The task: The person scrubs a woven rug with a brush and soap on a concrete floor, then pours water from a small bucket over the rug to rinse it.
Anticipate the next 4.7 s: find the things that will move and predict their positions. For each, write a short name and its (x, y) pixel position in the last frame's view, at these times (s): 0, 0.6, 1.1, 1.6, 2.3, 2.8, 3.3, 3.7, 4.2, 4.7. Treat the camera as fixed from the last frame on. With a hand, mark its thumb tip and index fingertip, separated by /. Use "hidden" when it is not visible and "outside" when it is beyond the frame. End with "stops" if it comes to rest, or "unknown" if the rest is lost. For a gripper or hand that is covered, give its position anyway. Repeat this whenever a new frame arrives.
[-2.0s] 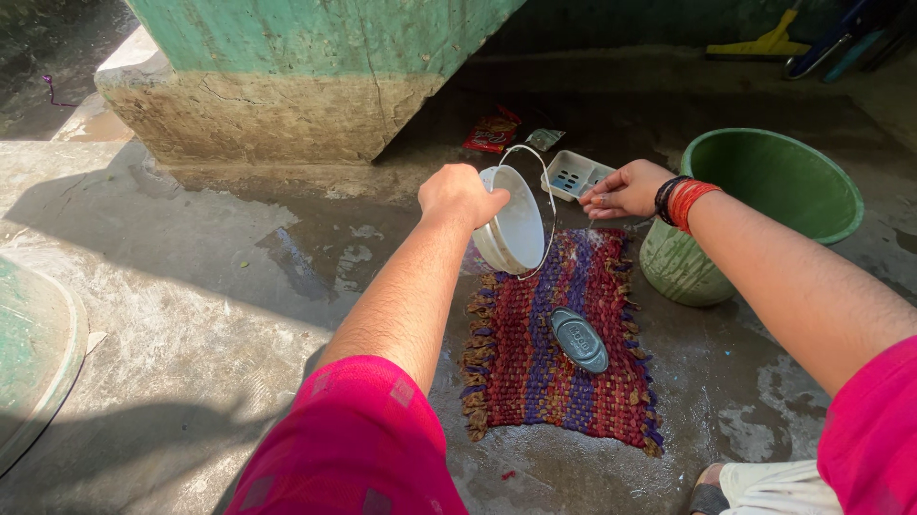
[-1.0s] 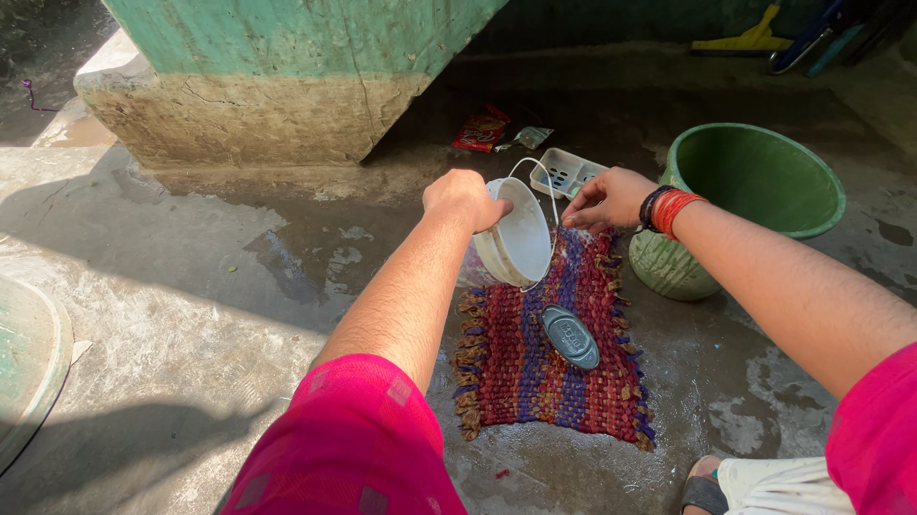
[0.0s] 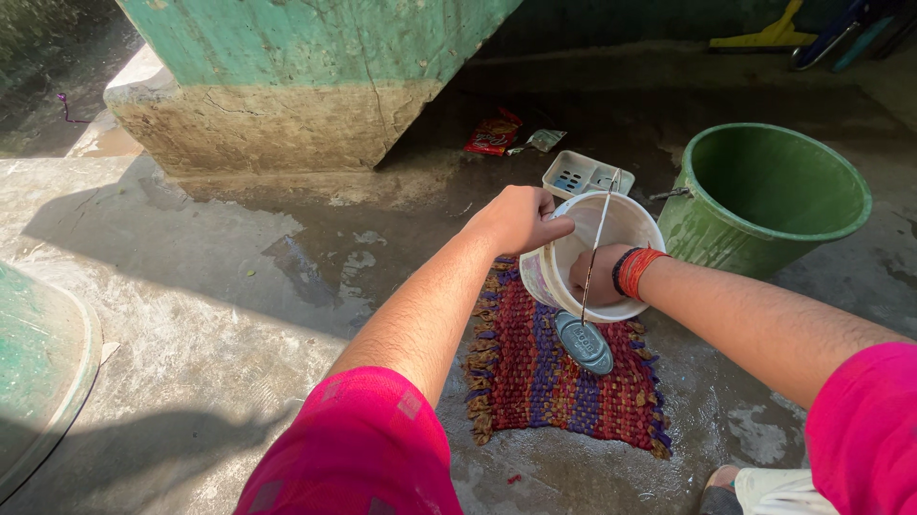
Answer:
small white plastic bucket: (590, 257) (498, 251) (492, 271) (537, 256) (587, 235) (523, 240) (523, 246) (577, 243) (563, 243) (517, 243)
left hand: (568, 229)/(539, 230) (495, 230)/(467, 229) (491, 245)/(457, 245) (531, 231)/(496, 238) (569, 204)/(543, 205) (521, 218)/(487, 222) (522, 217)/(485, 224) (566, 218)/(536, 217) (559, 211)/(524, 211) (516, 218)/(482, 220)
right hand: (576, 294)/(589, 297) (588, 181)/(613, 202) (623, 189)/(606, 189) (592, 233)/(574, 228) (584, 275)/(583, 273) (612, 190)/(599, 181) (610, 189)/(597, 174) (573, 268)/(562, 254) (571, 250)/(567, 249) (656, 184)/(639, 178)

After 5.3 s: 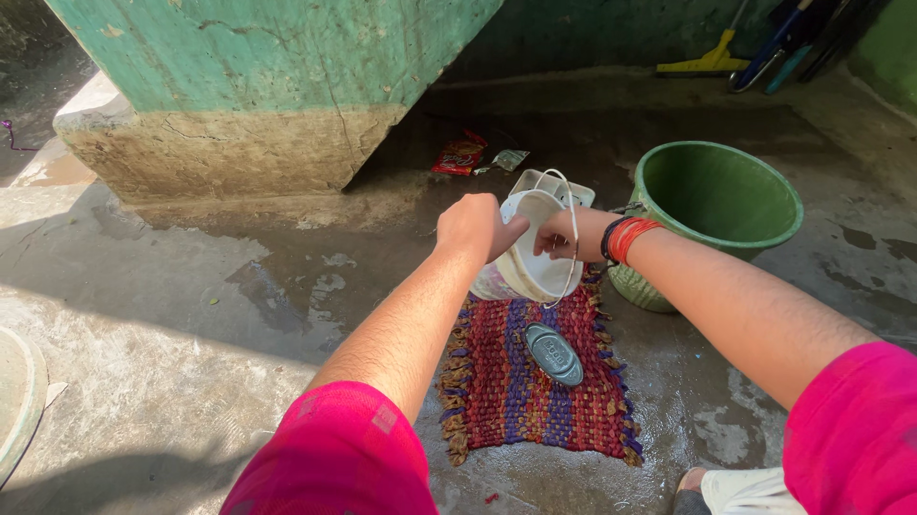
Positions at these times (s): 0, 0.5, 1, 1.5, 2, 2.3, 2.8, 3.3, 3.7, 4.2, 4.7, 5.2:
small white plastic bucket: (526, 250) (566, 248) (515, 267) (507, 277) (569, 259) (571, 255) (494, 247) (495, 246) (556, 237) (511, 241) (497, 236) (548, 234)
left hand: (521, 224)/(488, 233) (562, 218)/(535, 225) (524, 244)/(492, 244) (513, 253)/(479, 255) (545, 239)/(518, 250) (544, 235)/(519, 239) (492, 231)/(459, 237) (492, 229)/(457, 233) (530, 220)/(505, 224) (509, 221)/(474, 222) (495, 214)/(461, 219) (531, 209)/(501, 219)
right hand: (557, 257)/(542, 252) (560, 268)/(551, 268) (592, 272)/(583, 274) (613, 267)/(607, 263) (566, 297)/(557, 281) (562, 295)/(555, 292) (567, 199)/(556, 189) (556, 200)/(546, 191) (552, 271)/(547, 262) (556, 215)/(545, 214) (571, 200)/(557, 189) (548, 263)/(538, 257)

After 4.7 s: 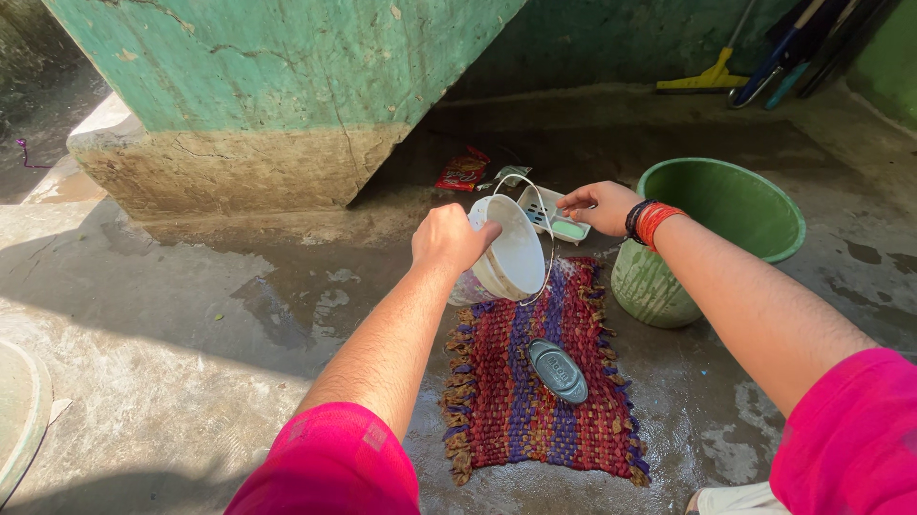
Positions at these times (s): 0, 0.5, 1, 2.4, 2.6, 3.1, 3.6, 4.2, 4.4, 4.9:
small white plastic bucket: (502, 253) (552, 251) (507, 256) (508, 261) (500, 260) (522, 254) (544, 259) (498, 259) (500, 258) (560, 261)
left hand: (499, 231)/(466, 237) (535, 227)/(505, 236) (504, 237)/(472, 237) (504, 240)/(471, 244) (499, 238)/(464, 244) (516, 236)/(484, 229) (530, 240)/(506, 241) (498, 234)/(462, 241) (501, 235)/(466, 241) (547, 237)/(517, 247)
right hand: (573, 217)/(558, 206) (551, 280)/(541, 273) (559, 241)/(551, 243) (551, 236)/(543, 234) (580, 209)/(569, 192) (545, 262)/(533, 254) (548, 285)/(543, 286) (596, 209)/(582, 200) (578, 214)/(573, 205) (548, 296)/(546, 297)

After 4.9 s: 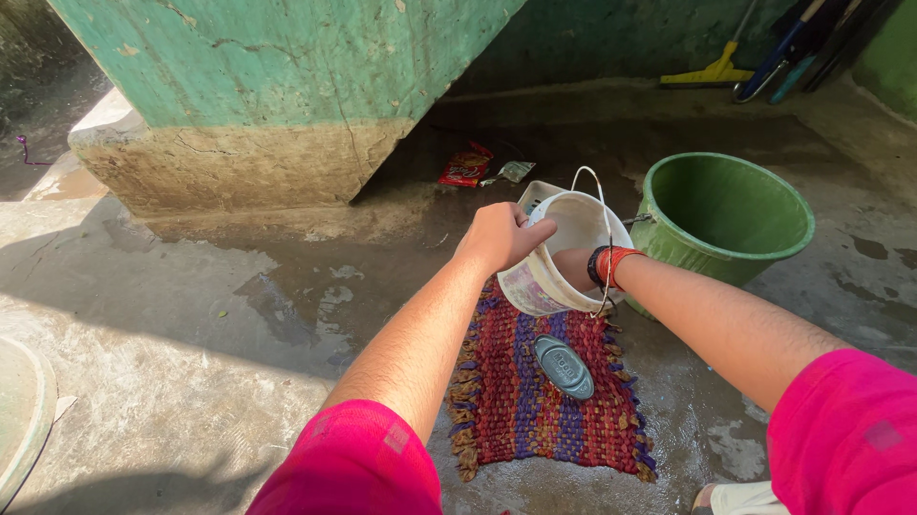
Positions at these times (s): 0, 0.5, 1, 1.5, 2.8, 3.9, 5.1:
small white plastic bucket: (563, 256) (497, 263) (491, 276) (562, 268) (519, 269) (622, 170) (643, 249)
left hand: (550, 232)/(520, 242) (503, 242)/(469, 245) (495, 250)/(458, 253) (538, 244)/(510, 256) (499, 251)/(476, 265) (588, 208)/(567, 210) (621, 259)/(616, 261)
right hand: (551, 291)/(548, 293) (562, 205)/(569, 224) (589, 206)/(582, 201) (551, 299)/(543, 289) (567, 242)/(569, 240) (688, 144)/(676, 138) (655, 243)/(656, 232)

